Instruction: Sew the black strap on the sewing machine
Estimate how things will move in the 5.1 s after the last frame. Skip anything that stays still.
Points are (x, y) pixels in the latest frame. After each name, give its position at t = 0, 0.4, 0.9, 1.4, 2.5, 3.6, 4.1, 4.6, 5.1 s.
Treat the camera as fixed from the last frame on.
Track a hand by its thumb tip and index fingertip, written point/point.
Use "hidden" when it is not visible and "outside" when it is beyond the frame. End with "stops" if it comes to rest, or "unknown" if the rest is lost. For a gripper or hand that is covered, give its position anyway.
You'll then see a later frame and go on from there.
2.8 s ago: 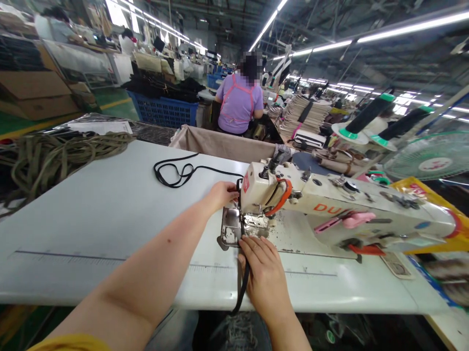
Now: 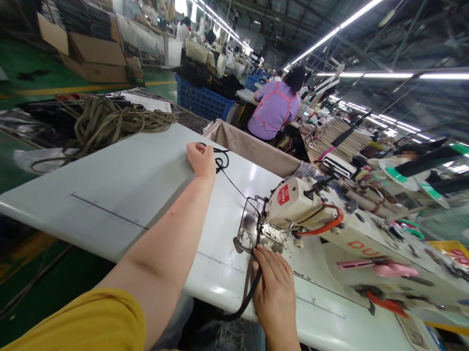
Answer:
long black strap: (229, 178) (232, 195) (224, 178) (244, 183) (236, 182) (251, 186) (250, 172) (244, 168) (241, 165)
left hand: (206, 149)/(202, 146) (222, 163)/(224, 152) (248, 199)/(249, 195) (234, 169)/(232, 170) (201, 142)/(202, 141) (237, 182)/(238, 184) (229, 164)/(231, 165) (225, 158)/(226, 161) (226, 159)/(225, 160)

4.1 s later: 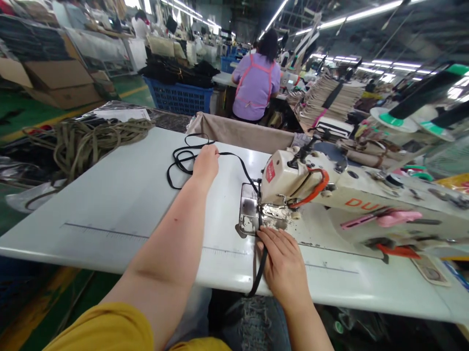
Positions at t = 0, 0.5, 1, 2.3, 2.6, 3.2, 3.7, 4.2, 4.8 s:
long black strap: (237, 157) (230, 154) (226, 153) (222, 157) (219, 157) (223, 158) (239, 161) (239, 158) (237, 157)
left hand: (216, 155)/(219, 155) (211, 150)/(213, 153) (211, 150)/(212, 152) (207, 149)/(209, 150) (205, 148)/(209, 149) (204, 146)/(209, 148) (231, 158)/(235, 158) (266, 188)/(260, 180) (256, 171)/(258, 170)

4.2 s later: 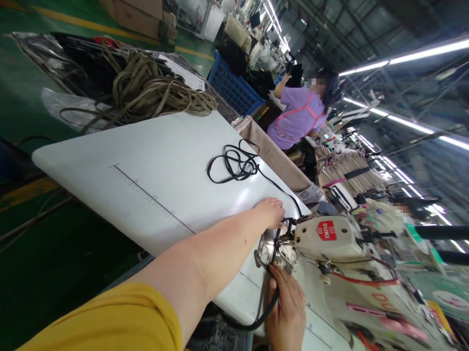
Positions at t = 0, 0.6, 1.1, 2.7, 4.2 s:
long black strap: (278, 187) (278, 185) (280, 194) (274, 191) (278, 200)
left hand: (286, 226)/(281, 214) (283, 205)/(283, 205) (282, 184)/(280, 183) (269, 120)/(266, 131) (266, 117)/(262, 119)

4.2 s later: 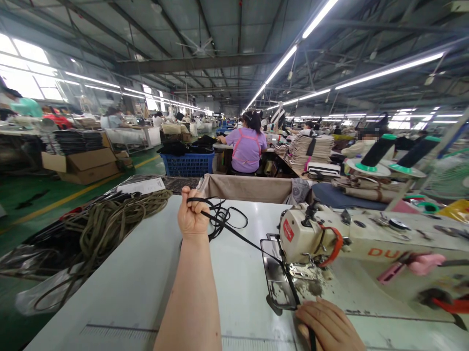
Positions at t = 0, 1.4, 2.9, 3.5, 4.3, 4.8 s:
long black strap: (238, 235) (248, 243) (216, 245) (219, 245) (214, 238) (219, 232)
left hand: (187, 188)/(184, 192) (234, 233)/(229, 235) (207, 237)/(203, 244) (208, 235)/(203, 243) (186, 222)/(180, 229) (201, 228)/(194, 237)
right hand: (302, 324)/(296, 312) (305, 319)/(296, 316) (228, 243)/(225, 244) (236, 249)/(235, 258) (242, 246)/(244, 255) (244, 237)/(244, 231)

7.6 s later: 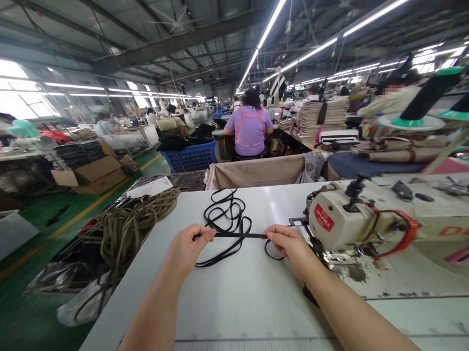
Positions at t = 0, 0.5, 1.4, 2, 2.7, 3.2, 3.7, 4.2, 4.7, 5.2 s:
long black strap: (241, 235) (236, 229) (237, 240) (257, 228) (269, 214) (291, 223) (291, 223) (291, 223) (291, 222) (290, 215)
left hand: (215, 229)/(209, 240) (192, 220)/(187, 233) (220, 240)/(219, 229) (234, 204)/(242, 192) (255, 197)/(249, 186) (261, 202)/(257, 196) (268, 227)/(264, 212) (275, 226)/(268, 214) (279, 198)/(269, 193) (272, 184)/(272, 190)
right hand: (266, 232)/(265, 236) (267, 227)/(264, 233) (254, 248)/(252, 255) (244, 266)/(243, 268) unknown

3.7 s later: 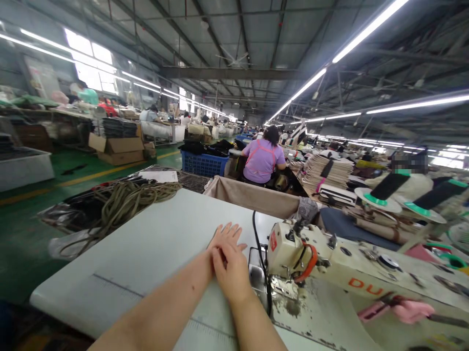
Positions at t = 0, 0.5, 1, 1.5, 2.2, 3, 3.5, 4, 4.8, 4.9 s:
long black strap: (259, 246) (259, 246) (262, 249) (261, 241) (261, 241) (266, 264) (267, 296) (266, 315) (265, 311) (265, 310)
left hand: (241, 245)/(243, 231) (246, 246)/(245, 234) (260, 224)/(254, 218) (258, 209)/(256, 214) (268, 224)/(266, 222) (270, 238)/(266, 242) (265, 261)/(269, 262) unknown
right hand: (217, 250)/(211, 248) (206, 255)/(203, 250) (219, 253)/(211, 251) (213, 254)/(214, 235) (227, 255)/(216, 260) (216, 266)/(209, 279) outside outside outside outside

